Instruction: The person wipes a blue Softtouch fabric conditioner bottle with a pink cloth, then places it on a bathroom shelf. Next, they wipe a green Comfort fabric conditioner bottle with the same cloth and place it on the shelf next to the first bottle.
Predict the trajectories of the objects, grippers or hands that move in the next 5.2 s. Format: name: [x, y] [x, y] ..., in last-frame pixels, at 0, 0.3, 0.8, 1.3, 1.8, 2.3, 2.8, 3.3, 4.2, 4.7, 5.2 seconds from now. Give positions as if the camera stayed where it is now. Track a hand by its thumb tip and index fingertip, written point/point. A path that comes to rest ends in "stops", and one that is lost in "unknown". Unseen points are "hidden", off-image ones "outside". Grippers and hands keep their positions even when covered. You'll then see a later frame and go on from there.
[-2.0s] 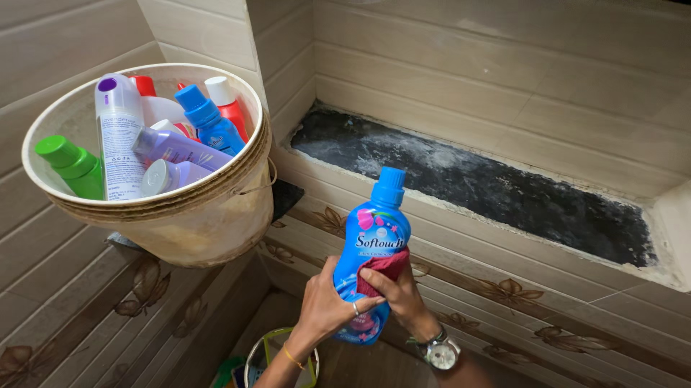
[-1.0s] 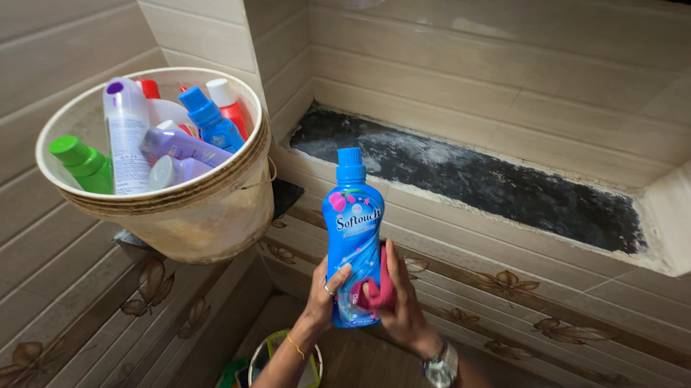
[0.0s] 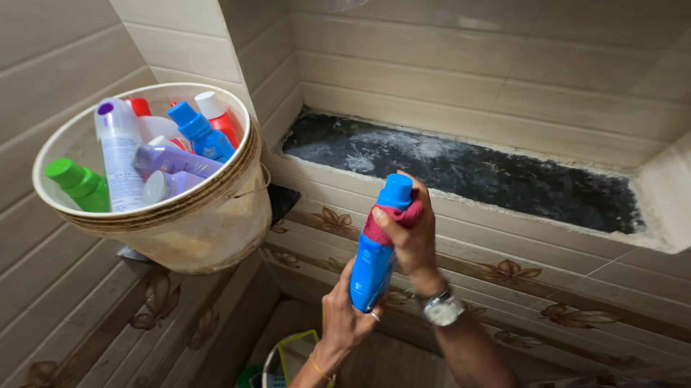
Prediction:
blue Softouch fabric conditioner bottle: [378, 248] [368, 263] [368, 254] [361, 237] [327, 192] [360, 204] [346, 215] [358, 242] [388, 249] [392, 286] [383, 271]
pink cloth: [393, 221] [381, 221] [389, 243] [385, 247] [372, 261] [377, 214] [399, 257] [376, 241] [405, 201] [375, 205] [406, 213]
left hand: [382, 297]/[354, 255] [377, 309]/[357, 265] [368, 286]/[368, 258] [359, 268]/[364, 238] [326, 215]/[335, 196] [351, 230]/[364, 209] [336, 234]/[355, 219] [351, 262]/[370, 239] [397, 286]/[377, 252] [374, 315]/[402, 281] [367, 290]/[394, 282]
right hand: [374, 211]/[397, 174] [364, 221]/[363, 179] [373, 253]/[370, 217] [370, 256]/[396, 197] [361, 258]/[371, 223] [357, 229]/[394, 159] [391, 263]/[406, 221] [368, 263]/[379, 207] [395, 212]/[422, 160] [407, 193]/[379, 183] [428, 233]/[363, 211]

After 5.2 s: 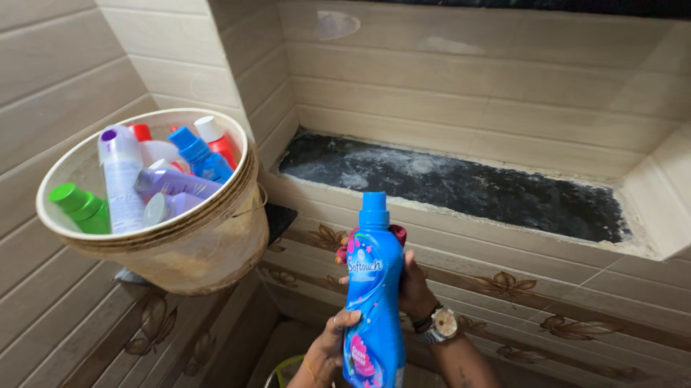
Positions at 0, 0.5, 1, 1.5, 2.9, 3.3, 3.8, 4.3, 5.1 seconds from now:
blue Softouch fabric conditioner bottle: [374, 293] [377, 298] [363, 283] [355, 273] [349, 261] [334, 251] [347, 244] [363, 238] [353, 235]
pink cloth: [395, 235] [405, 235] [391, 244] [374, 241] [360, 223] [360, 284] [384, 293] [409, 304] [386, 325]
left hand: [357, 314]/[385, 304] [358, 309]/[385, 298] [388, 328]/[346, 273] [370, 326]/[341, 276] [347, 286]/[354, 257] [326, 270]/[342, 247] [335, 257]/[358, 245] [352, 243]/[377, 236] [335, 234]/[362, 224]
right hand: [417, 255]/[353, 232] [410, 262]/[363, 230] [357, 263]/[375, 218] [370, 244]/[370, 212] [355, 238]/[363, 195] [351, 303]/[353, 258] [374, 320]/[372, 280] [386, 318]/[405, 304] [387, 331]/[394, 296]

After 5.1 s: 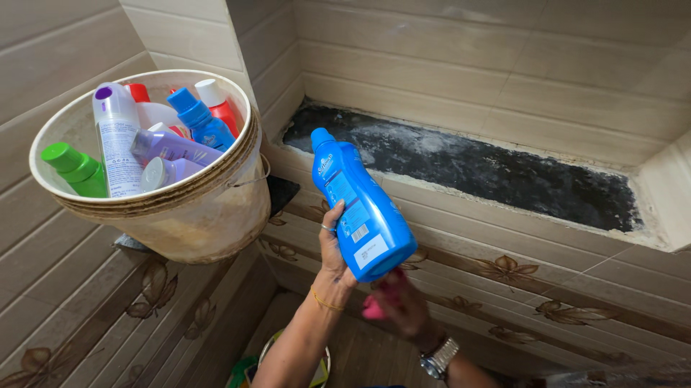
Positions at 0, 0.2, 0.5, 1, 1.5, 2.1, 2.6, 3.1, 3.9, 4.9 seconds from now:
blue Softouch fabric conditioner bottle: [358, 205] [363, 206] [370, 214] [368, 207] [376, 237] [376, 245] [385, 267] [376, 269] [368, 261] [377, 290]
pink cloth: [383, 295] [440, 263] [390, 288] [406, 275] [395, 247] [385, 217] [407, 187] [398, 188] [392, 204] [354, 214]
left hand: [340, 202]/[368, 195] [346, 205]/[378, 199] [357, 212]/[386, 210] [367, 229]/[387, 210] [371, 252]/[385, 231] [370, 256]/[380, 239] [359, 274]/[393, 259] [345, 273]/[381, 255] [379, 288]/[367, 238] [349, 300]/[403, 289]
right hand: [385, 301]/[393, 268] [438, 279]/[452, 245] [374, 294]/[381, 278] [383, 292]/[393, 266] [384, 259]/[414, 216] [368, 231]/[395, 188] [410, 196]/[372, 170] [392, 208]/[365, 175] [370, 210]/[385, 173] [397, 199]/[350, 193]

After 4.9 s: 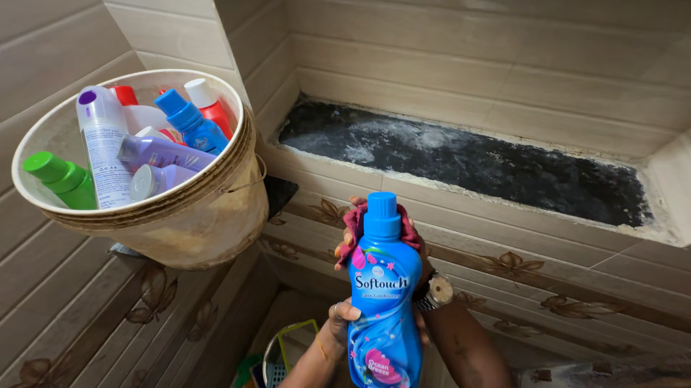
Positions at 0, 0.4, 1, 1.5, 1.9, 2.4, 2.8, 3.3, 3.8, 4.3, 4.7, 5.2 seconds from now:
blue Softouch fabric conditioner bottle: [383, 302] [368, 272] [364, 263] [342, 231] [358, 254] [346, 245] [339, 215] [344, 210] [355, 217] [360, 228] [355, 233] [349, 232]
pink cloth: [357, 224] [390, 223] [368, 236] [369, 287] [373, 251] [376, 277] [398, 275] [385, 292] [380, 313] [408, 266] [408, 266] [395, 278]
left hand: [355, 313]/[411, 299] [350, 280]/[380, 261] [338, 258]/[368, 243] [308, 232]/[361, 219] [341, 260]/[372, 234] [333, 259]/[363, 219] [325, 228]/[358, 195] [336, 230]/[356, 187] [328, 216]/[367, 186] [335, 217]/[361, 200] [331, 224]/[359, 209] [316, 216]/[361, 203]
right hand: [402, 208]/[353, 202] [380, 237]/[387, 193] [345, 259]/[369, 204] [343, 311]/[357, 266] [359, 265]/[391, 205] [366, 285]/[381, 237] [396, 275]/[402, 239] [385, 301]/[400, 273] [382, 316]/[397, 278] [404, 278]/[413, 259] [413, 275]/[416, 257] [393, 300]/[398, 270]

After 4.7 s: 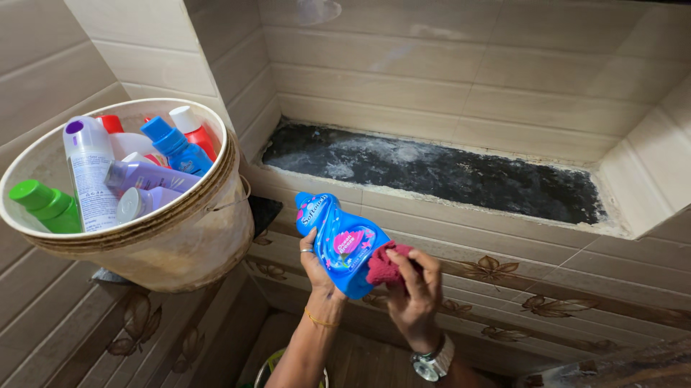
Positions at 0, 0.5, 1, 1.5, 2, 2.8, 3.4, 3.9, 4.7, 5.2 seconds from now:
blue Softouch fabric conditioner bottle: [337, 237] [331, 236] [359, 249] [355, 255] [326, 242] [326, 251] [343, 281] [351, 253] [326, 237] [353, 224]
pink cloth: [388, 264] [375, 275] [347, 253] [339, 206] [304, 192] [331, 165] [345, 175] [376, 162] [350, 236] [380, 253]
left hand: [314, 229]/[340, 213] [299, 222]/[342, 208] [308, 239]/[363, 228] [322, 270]/[356, 225] [302, 243]/[331, 221] [306, 259]/[359, 244] [314, 283]/[376, 260] [350, 278]/[333, 239] [299, 236]/[340, 229] [329, 230]/[352, 216]
right hand: [394, 273]/[394, 254] [374, 297]/[378, 267] [354, 274]/[337, 241] [350, 220]/[333, 190] [323, 204]/[294, 179] [330, 175]/[323, 144] [355, 203]/[318, 190] [358, 177]/[350, 169] [330, 246]/[325, 207] [367, 257]/[369, 214]

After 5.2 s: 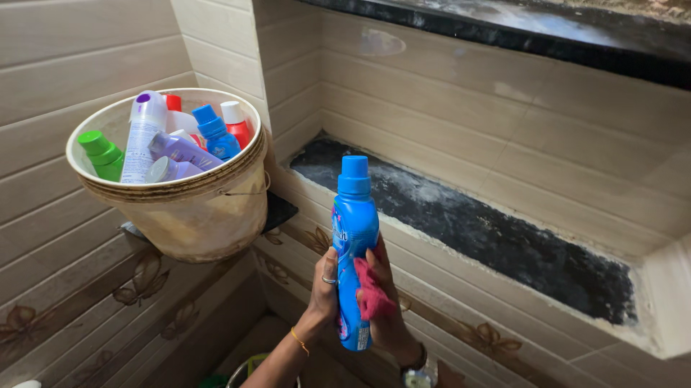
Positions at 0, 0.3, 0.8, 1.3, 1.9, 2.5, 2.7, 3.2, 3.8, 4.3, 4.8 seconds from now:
blue Softouch fabric conditioner bottle: [353, 254] [351, 231] [366, 230] [330, 159] outside outside outside outside outside outside outside
pink cloth: [370, 291] [383, 309] [402, 241] [381, 259] outside outside outside outside outside stops
left hand: [328, 253]/[357, 246] [326, 231]/[349, 229] [340, 232]/[358, 236] [300, 163]/[315, 182] outside outside outside outside outside outside outside
right hand: [357, 292]/[369, 249] [367, 303]/[373, 272] [394, 246]/[361, 240] [368, 251]/[364, 240] outside/[333, 1] outside outside outside outside outside outside

